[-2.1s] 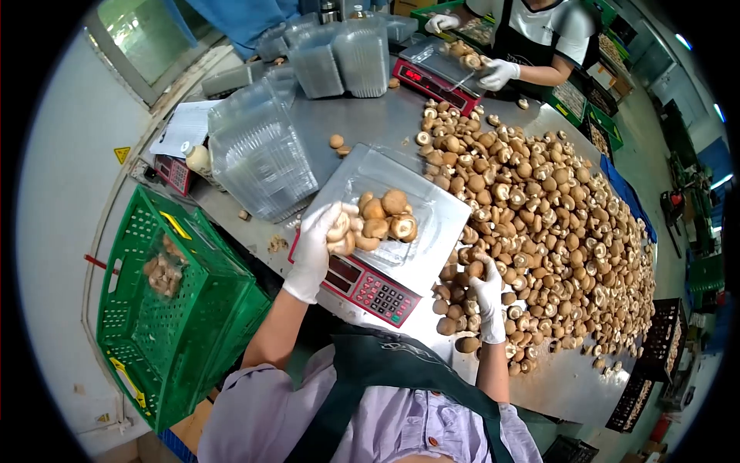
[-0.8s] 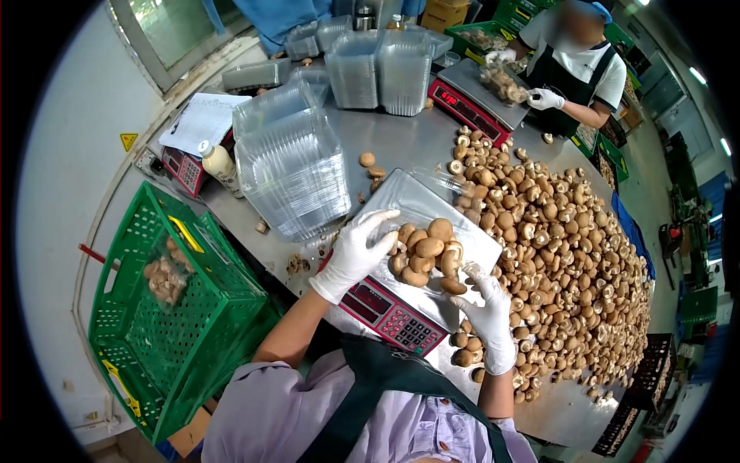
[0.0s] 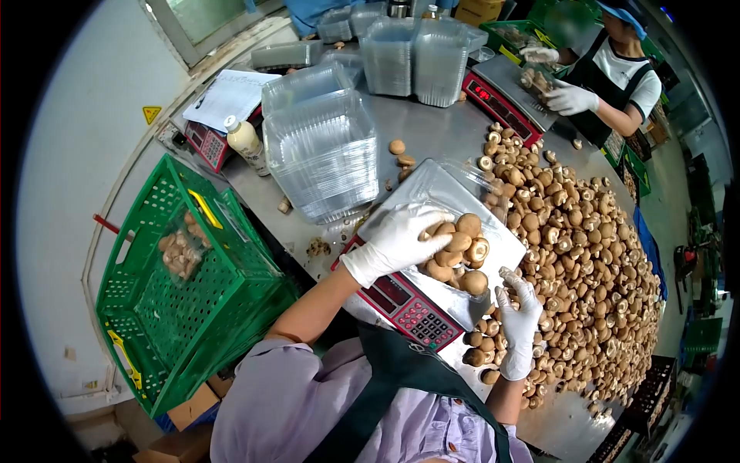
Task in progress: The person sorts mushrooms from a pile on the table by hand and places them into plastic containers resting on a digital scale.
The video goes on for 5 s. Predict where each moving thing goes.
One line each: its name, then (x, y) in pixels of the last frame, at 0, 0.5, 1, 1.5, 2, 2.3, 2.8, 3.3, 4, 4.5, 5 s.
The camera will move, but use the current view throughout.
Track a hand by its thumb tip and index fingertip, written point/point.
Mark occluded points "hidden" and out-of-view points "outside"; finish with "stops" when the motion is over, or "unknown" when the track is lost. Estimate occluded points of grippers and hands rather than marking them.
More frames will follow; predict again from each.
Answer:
clear plastic clamshell container: (451, 251) (460, 251) (457, 246) (469, 255) (479, 265) (487, 275) (496, 289) (502, 288) (510, 292) (501, 297) (494, 296)
brown mushroom: hidden hidden hidden (495, 253) (546, 318) (547, 382) (541, 434) hidden hidden hidden hidden
brown mushroom: hidden hidden hidden hidden hidden hidden hidden hidden (560, 380) (544, 349) (506, 270)
left hand: (446, 237)/(447, 217) (432, 257)/(441, 229) (411, 224)/(409, 206) (466, 255)/(475, 228) (473, 267)/(477, 259) (472, 286)/(493, 260) (479, 293)/(498, 277) (488, 289)/(499, 268) (490, 302)/(508, 292) (499, 322)/(517, 306) (419, 229)/(425, 216)
right hand: (499, 291)/(505, 274) (520, 248)/(525, 235) (535, 226)/(536, 215) (491, 268)/(501, 244) (538, 331)/(554, 312) (545, 384)/(555, 368) (551, 433)/(551, 429) (525, 461)/outside (564, 387)/(558, 384) (552, 360)/(545, 351) (505, 290)/(527, 268)

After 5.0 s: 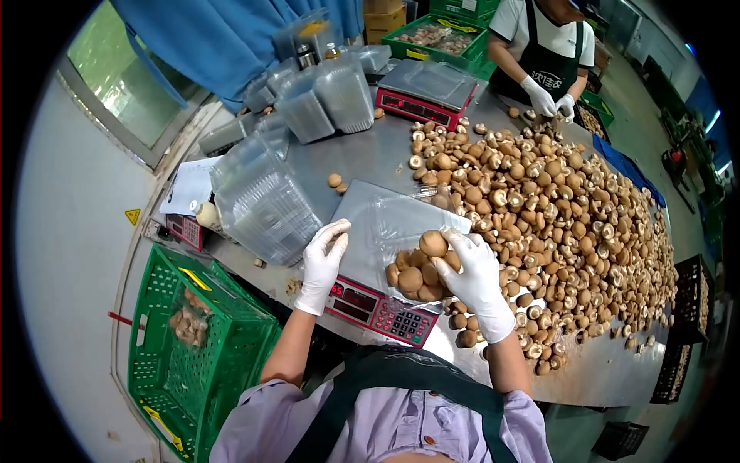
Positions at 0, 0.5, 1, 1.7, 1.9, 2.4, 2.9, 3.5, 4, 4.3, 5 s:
clear plastic clamshell container: (423, 269) (428, 268) (422, 267) (431, 266) (431, 269) (419, 309) (394, 325) (164, 347) (185, 359) hidden hidden
brown mushroom: (434, 243) (455, 259) (455, 259) hidden hidden hidden hidden hidden hidden hidden hidden
left hand: (345, 237)/(347, 226) (357, 209)/(355, 199) (356, 181)/(364, 173) (389, 289)/(388, 285) (390, 291)/(388, 287) (386, 299)/(375, 279) (343, 316)/(337, 284) (151, 361)/(156, 342) (180, 344)/(170, 351) (166, 261)/(164, 249) (248, 197)/(248, 196)
right hand: (436, 261)/(446, 232) (506, 253)/(506, 240) (507, 278)/(507, 266) (475, 299)/(475, 295) (472, 300)/(475, 297) (474, 300)/(474, 297) (430, 323)/(433, 308) (324, 344)/(311, 329) (336, 326)/(332, 316) (347, 340)/(347, 330) (439, 374)/(440, 366)

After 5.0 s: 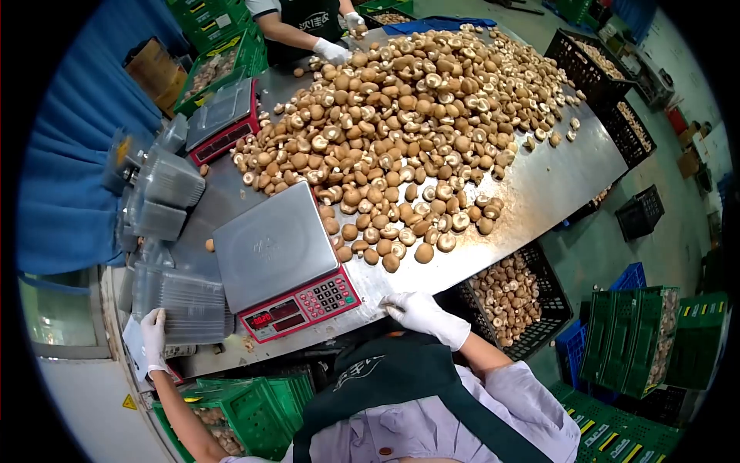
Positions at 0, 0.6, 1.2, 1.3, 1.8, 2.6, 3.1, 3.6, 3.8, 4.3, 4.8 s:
clear plastic clamshell container: (179, 299) (111, 257) (259, 250) (259, 257) stops
handful of brown mushrooms: hidden (465, 219) (499, 212) (485, 220) (450, 220) (421, 240) (426, 248) (428, 240) (424, 242) (432, 245) (435, 243)
left hand: (159, 310)/(161, 310) (139, 294)/(133, 286) (304, 241)/(303, 236) (352, 226)/(353, 221) (416, 216)/(442, 223) (402, 224)/(417, 230) (418, 232)/(432, 229) (420, 230)/(437, 222) (414, 233)/(429, 225) (426, 235)/(442, 223) (430, 225)/(444, 221)
right hand: (387, 310)/(383, 303) (459, 223)/(468, 206) (512, 191)/(492, 195) (481, 207)/(472, 209) (451, 228)/(449, 211) (442, 230)/(438, 211) (457, 199)/(462, 185) (459, 151)/(465, 131) (450, 168)/(451, 149) (468, 192)/(473, 177) (455, 191)/(457, 181)

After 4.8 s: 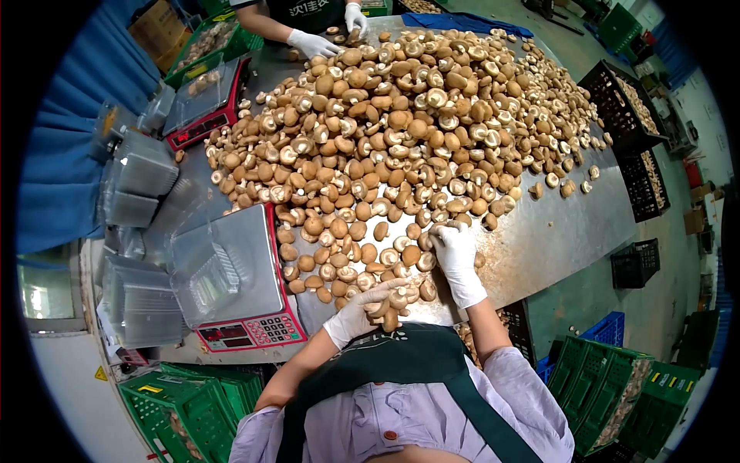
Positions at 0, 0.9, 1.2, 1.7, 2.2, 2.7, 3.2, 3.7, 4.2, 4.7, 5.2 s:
handful of brown mushrooms: (388, 307) (390, 305) (385, 301) (382, 300) (362, 303) (185, 286) (207, 275) stops
left hand: (386, 290)/(406, 281) (380, 282)/(410, 283) (368, 276)/(397, 282) (359, 270)/(396, 270) (350, 271)/(381, 269) (158, 280)/(157, 256) (265, 279)/(258, 265) (351, 280)/(344, 263) (346, 237)/(320, 208) (376, 298)/(367, 274) (334, 211)/(319, 184)
right hand: (431, 241)/(436, 229) (415, 266)/(414, 255) (431, 255)/(429, 237) (436, 240)/(442, 231) (431, 268)/(427, 260) (427, 265)/(424, 258) (378, 314)/(367, 293) (403, 247)/(403, 230) (358, 208)/(366, 176) (386, 271)/(386, 256) (370, 210)/(366, 196)

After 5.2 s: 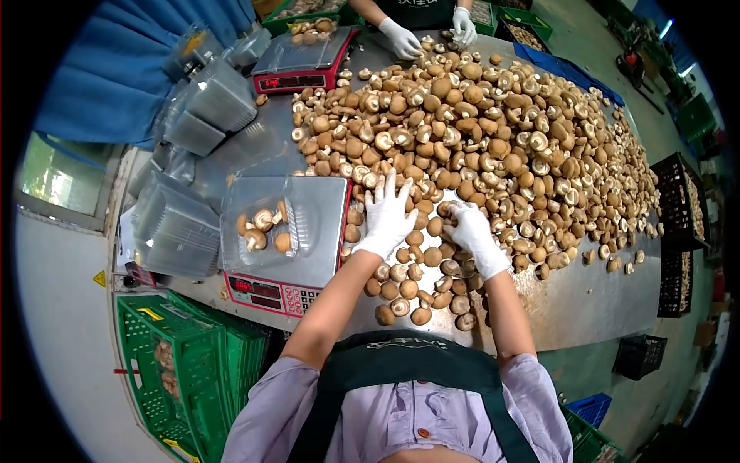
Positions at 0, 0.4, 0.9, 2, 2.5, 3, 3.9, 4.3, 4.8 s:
handful of brown mushrooms: hidden hidden (386, 268) (409, 309) (396, 313) (394, 303) (397, 299) (395, 298) (402, 300)
left hand: (414, 212)/(408, 181) (411, 264)/(403, 238) (396, 268)/(396, 255) (413, 284)/(432, 285) (388, 276)/(416, 288) (380, 266)/(408, 276) (374, 264)/(412, 270) (375, 264)/(408, 269) (388, 265)/(421, 273)
right hand: (447, 223)/(447, 208) (484, 215)/(476, 213) (419, 212)/(436, 200) (457, 202)/(466, 184) (449, 275)/(454, 258) (439, 264)/(441, 244) (465, 239)/(491, 218) (477, 241)/(482, 230) (485, 226)/(495, 213)

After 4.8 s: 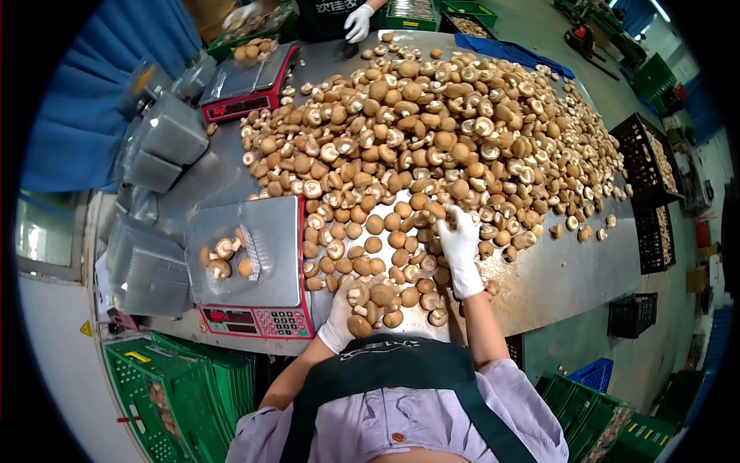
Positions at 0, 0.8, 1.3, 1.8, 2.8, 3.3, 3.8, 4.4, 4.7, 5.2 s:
handful of brown mushrooms: (369, 306) (380, 301) (265, 282) (222, 261) stops
brown mushroom: hidden hidden hidden hidden hidden hidden hidden (390, 241) (384, 293) (382, 299)
left hand: (349, 274)/(383, 276) (363, 276)/(366, 288) (237, 268)/(273, 249) (227, 261)/(217, 242) (373, 289)/(370, 278) (414, 283)/(419, 247) (403, 281)/(397, 247) (403, 273)/(390, 244) (377, 269)/(400, 266) (388, 272)/(401, 267)
right hand: (440, 220)/(448, 205) (409, 281)/(405, 266) (430, 266)/(427, 253) (421, 268)/(420, 260) (500, 250)/(479, 239) (446, 230)/(463, 209) (430, 251)/(433, 239) (429, 233)/(434, 224) (402, 245)/(406, 231) (411, 220)/(413, 210)

